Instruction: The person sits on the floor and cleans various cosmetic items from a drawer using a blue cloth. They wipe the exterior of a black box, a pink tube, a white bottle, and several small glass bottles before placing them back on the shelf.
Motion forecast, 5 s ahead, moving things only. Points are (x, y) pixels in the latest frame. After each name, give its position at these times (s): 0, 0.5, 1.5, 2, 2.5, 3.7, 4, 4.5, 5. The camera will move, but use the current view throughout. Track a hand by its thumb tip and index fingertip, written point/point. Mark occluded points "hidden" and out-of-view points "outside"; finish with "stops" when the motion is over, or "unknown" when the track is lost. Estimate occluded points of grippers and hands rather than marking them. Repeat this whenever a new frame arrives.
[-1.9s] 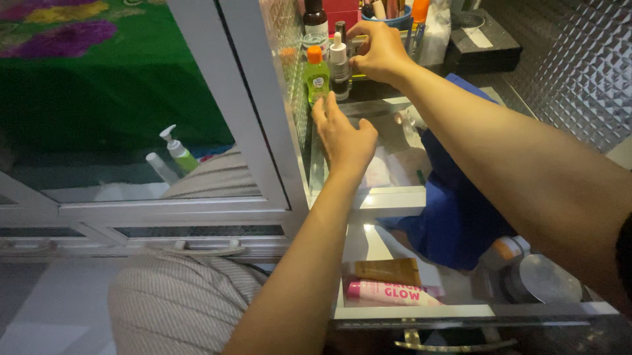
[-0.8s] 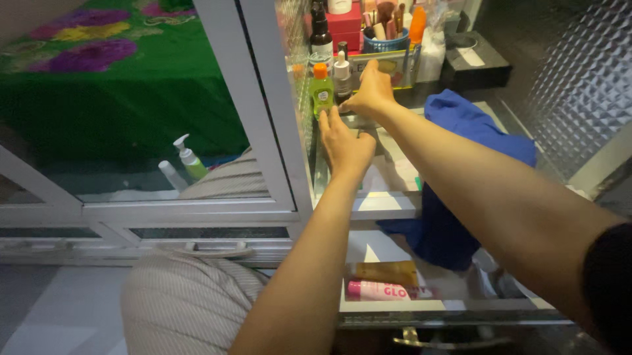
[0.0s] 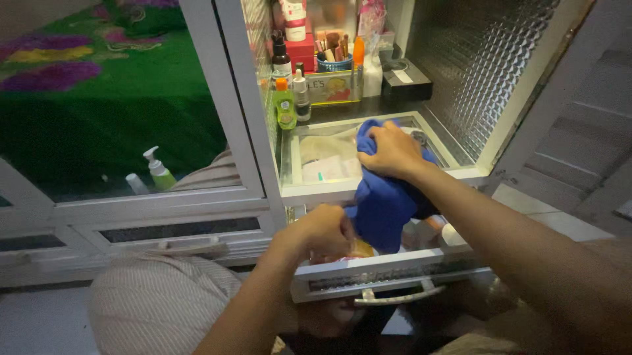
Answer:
blue cloth: (387, 192) (443, 123) (436, 151) (372, 135) (355, 155) (348, 152) (358, 152) (367, 159) (354, 163)
white and orange dropper bottle: (431, 226) (431, 226) (370, 173) (341, 148) (328, 141) (316, 112) (320, 114) (334, 119) (318, 119)
left hand: (349, 243)/(350, 246) (362, 255)/(370, 247) (442, 230)/(452, 213) (332, 134)/(319, 131) (334, 132)/(306, 125) (308, 117)/(295, 123) (329, 137)/(309, 122) (339, 126)/(308, 114) (323, 121)/(295, 113)
right hand: (362, 157)/(367, 140) (490, 28)/(512, 28) (432, 136)/(423, 112) (362, 112)/(352, 106) (331, 105)/(335, 118) (332, 97)/(317, 116) (332, 111)/(332, 121) (342, 106)/(335, 120) (327, 99)/(323, 113)

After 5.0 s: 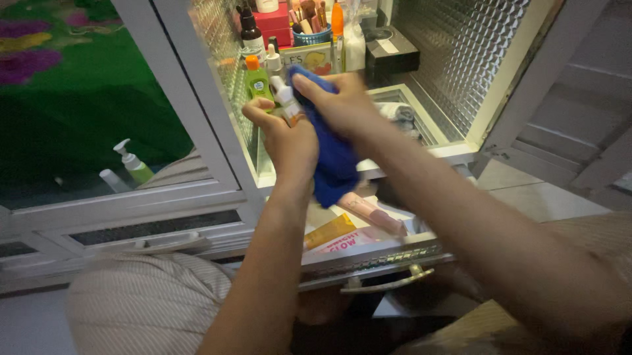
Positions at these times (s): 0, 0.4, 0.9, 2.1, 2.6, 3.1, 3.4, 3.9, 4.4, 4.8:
blue cloth: (331, 148) (335, 161) (407, 126) (417, 124) (417, 124) (406, 132) (401, 128) (403, 130) stops
white and orange dropper bottle: (288, 104) (303, 99) (299, 108) (261, 94) (262, 101) (276, 101) stops
pink Bright Glow tube: (338, 244) (338, 244) (338, 244) (338, 244) (338, 244) (338, 244) (338, 244) (338, 244) (337, 220) (337, 200)
left hand: (296, 105)/(265, 98) (321, 103)/(311, 94) (316, 113)/(304, 102) (295, 124)/(267, 107) (292, 127)/(263, 110) (334, 158)/(339, 167) (340, 232)/(352, 221) (344, 238)/(370, 224) (336, 247)/(335, 237) (337, 254)/(334, 246)
right hand: (297, 81)/(295, 97) (333, 81)/(318, 99) (361, 77)/(377, 52) (284, 107)/(298, 94) (292, 116)/(306, 98) (370, 89)/(375, 96) (389, 110)/(394, 106) (380, 129)/(383, 116) (384, 133)/(384, 114) (385, 143)/(382, 115)

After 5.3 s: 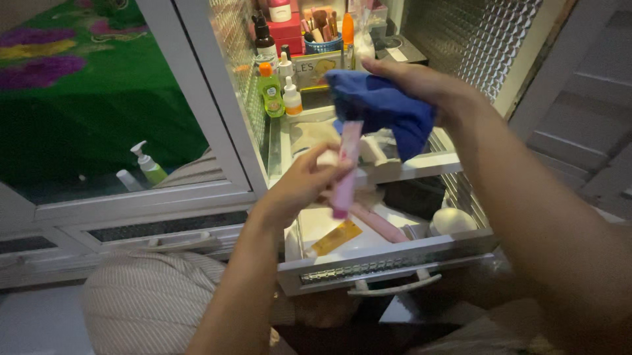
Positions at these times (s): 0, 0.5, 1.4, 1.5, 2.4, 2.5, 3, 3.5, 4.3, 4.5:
blue cloth: (385, 106) (369, 128) (358, 117) (344, 122) (335, 118) (341, 122) (343, 117) (359, 108) (353, 137) (369, 129)
pink Bright Glow tube: (347, 168) (348, 127) (332, 93) (324, 92) (335, 61) (340, 62) (285, 88) (308, 88) (310, 109) (344, 131)
left hand: (349, 163)/(345, 157) (357, 132)/(349, 127) (333, 108)/(330, 129) (324, 106)/(327, 125) (308, 96)/(287, 113) (308, 97)/(289, 109) (296, 66)/(300, 75) (301, 65)/(332, 74) (316, 98)/(343, 124) (337, 106)/(358, 134)
right hand: (366, 62)/(363, 95) (351, 76)/(358, 100) (358, 57)/(345, 78) (340, 68)/(331, 90) (318, 75)/(315, 85) (335, 62)/(332, 82) (351, 54)/(336, 88) (379, 29)/(362, 74) (315, 92)/(328, 88) (332, 77)/(338, 78)

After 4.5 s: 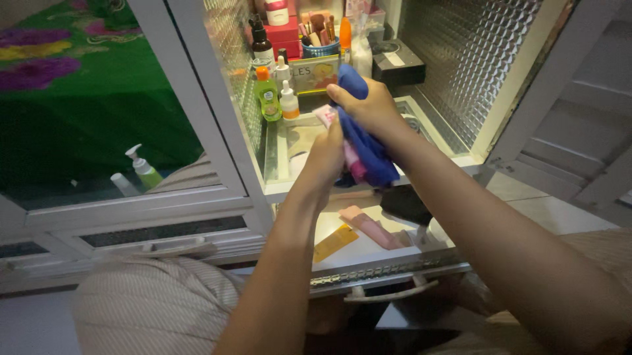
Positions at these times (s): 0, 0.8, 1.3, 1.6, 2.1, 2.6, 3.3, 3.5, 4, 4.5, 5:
blue cloth: (365, 138) (385, 139) (385, 139) (385, 139) (385, 139) (385, 139) (400, 142) (397, 143) (393, 140) (397, 127) (347, 125)
pink Bright Glow tube: (341, 140) (330, 131) (327, 73) (314, 67) (300, 62) (304, 60) (299, 68) stops
pale pink tube: (369, 227) (369, 227) (369, 227) (369, 227) (369, 227) (369, 227) (369, 227) (369, 227) (390, 233) (373, 173) (326, 133)
left hand: (334, 115)/(354, 143) (342, 138)/(322, 124) (318, 138)/(305, 130) (315, 137)/(305, 129) (317, 136)/(308, 127) (321, 135)/(312, 127) (351, 200)/(355, 207) (351, 227)/(358, 218) (390, 222)/(375, 220) (361, 197)/(360, 171) (332, 131)/(335, 116)
right hand: (330, 88)/(335, 89) (334, 114)/(336, 112) (323, 74)/(327, 75) (312, 73)/(321, 66) (303, 87)/(314, 68) (310, 82)/(319, 65) (367, 143)/(373, 117) (371, 144)/(373, 114) (369, 148)/(370, 114) (375, 98)/(374, 114) (331, 80)/(328, 94)

